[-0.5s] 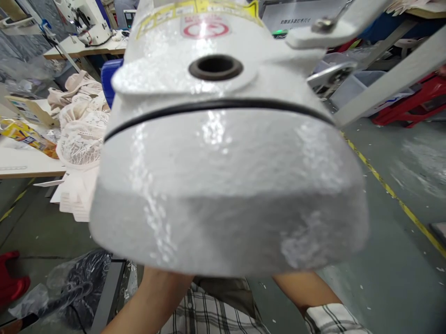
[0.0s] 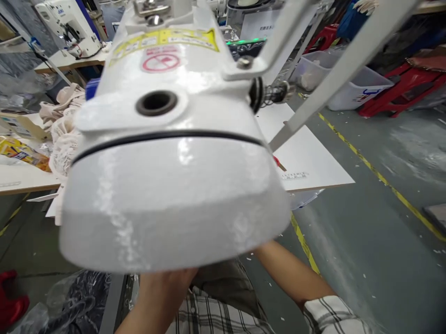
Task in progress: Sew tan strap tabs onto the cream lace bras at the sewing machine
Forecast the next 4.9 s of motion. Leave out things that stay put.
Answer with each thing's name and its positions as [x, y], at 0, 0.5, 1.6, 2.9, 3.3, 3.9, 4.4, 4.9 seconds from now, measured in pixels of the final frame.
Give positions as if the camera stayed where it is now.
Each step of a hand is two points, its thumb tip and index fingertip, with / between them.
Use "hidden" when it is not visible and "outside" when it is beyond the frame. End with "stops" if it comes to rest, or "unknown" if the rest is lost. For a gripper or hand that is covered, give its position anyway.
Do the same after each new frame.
cream lace bra: hidden [178, 243] [207, 277] [186, 264] [182, 264] [179, 269] [171, 268] [170, 268]
red and yellow scissors: [279, 163] [279, 163] [279, 163] [260, 188] [234, 311] [204, 309] [193, 308] [188, 305]
left hand: [195, 247]/[198, 219] [199, 250]/[188, 222] [201, 260]/[201, 279] [178, 258]/[185, 269] [175, 257]/[182, 269] [177, 265]/[182, 274] [173, 264]/[175, 275] [171, 262]/[173, 276]

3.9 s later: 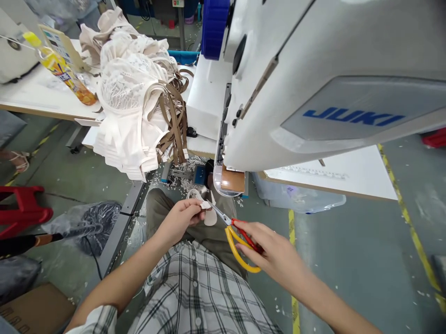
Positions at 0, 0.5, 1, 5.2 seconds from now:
cream lace bra: [206, 210] [198, 207] [196, 207] [216, 187]
red and yellow scissors: [237, 237] [227, 233] [226, 231] hidden
left hand: [205, 206]/[207, 214] [202, 204]/[200, 214] [199, 202]/[197, 214] [228, 203]/[227, 179]
right hand: [241, 242]/[233, 225] [233, 248]/[225, 224] [227, 235]/[220, 220] unknown

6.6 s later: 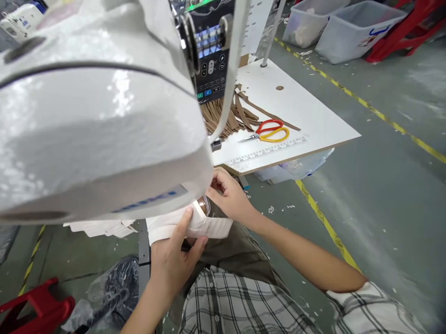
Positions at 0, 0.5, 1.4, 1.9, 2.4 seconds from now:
cream lace bra: [185, 223] [185, 223] [232, 259] [209, 255] [204, 270]
tan strap tab: hidden [202, 205] [219, 216] [189, 237] [172, 255]
left hand: [201, 235]/[190, 211] [199, 235]/[188, 211] [215, 278]/[212, 252] [209, 278]/[216, 278] [203, 282]/[209, 298]
right hand: [204, 186]/[203, 185] [207, 200]/[210, 199] [225, 242]/[226, 251] [222, 274]/[228, 280] [222, 280]/[216, 288]

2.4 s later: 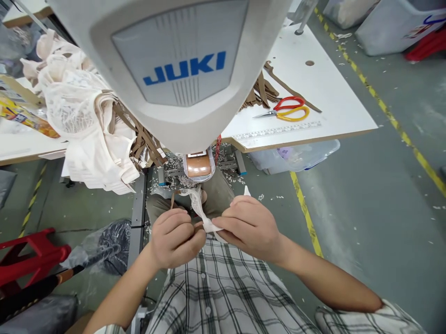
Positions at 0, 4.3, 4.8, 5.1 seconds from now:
cream lace bra: [202, 215] [221, 192] stops
cream lace bra: [80, 125] [81, 119] [95, 140] [123, 174]
left hand: [199, 225]/[203, 237] [39, 83]/[57, 97] [62, 129]/[70, 129] unknown

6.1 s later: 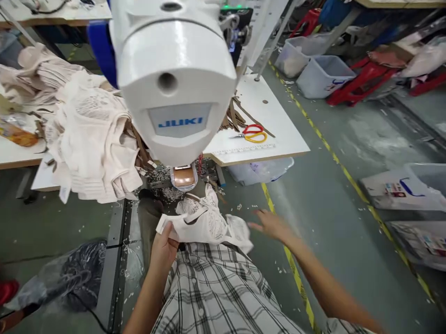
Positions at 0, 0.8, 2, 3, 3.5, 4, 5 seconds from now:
cream lace bra: [208, 227] [189, 237] [208, 207] [197, 219] [191, 228] [197, 216] [199, 215]
tan strap tab: hidden hidden hidden [214, 190] [208, 193] [210, 194] [210, 199]
left hand: [171, 222]/[171, 215] [147, 251]/[148, 248] [167, 208]/[164, 201] [188, 217]/[189, 222] [182, 217]/[185, 216] [184, 217]/[185, 220] [184, 206]/[188, 208]
right hand: [242, 219]/[244, 217] [175, 217]/[186, 216] [240, 174]/[232, 183] [194, 218]/[196, 222] [195, 230]/[191, 231] [194, 225]/[196, 229] [198, 200]/[194, 203]

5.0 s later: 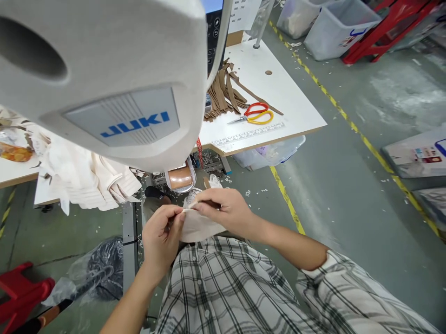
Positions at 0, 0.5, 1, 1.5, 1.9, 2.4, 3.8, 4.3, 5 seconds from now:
cream lace bra: [199, 223] [199, 221] [198, 220] [199, 203] [196, 200] [188, 196] [199, 184] [202, 185] [194, 188]
tan strap tab: [209, 203] [207, 200] [207, 203] [192, 175] [186, 174] hidden hidden hidden hidden
left hand: [181, 214]/[186, 215] [185, 215]/[190, 213] [188, 210]/[189, 212] [176, 195]/[178, 186] [166, 193]/[177, 181] [159, 190]/[178, 182] [175, 187]/[180, 174] [178, 185]/[181, 178] [170, 187]/[175, 175]
right hand: [196, 206]/[192, 209] [197, 208]/[200, 216] [198, 211]/[196, 216] [186, 182]/[192, 188] [184, 174]/[191, 182] [189, 179]/[181, 173] [190, 161]/[176, 159] [191, 162]/[179, 158] [189, 164]/[182, 153]

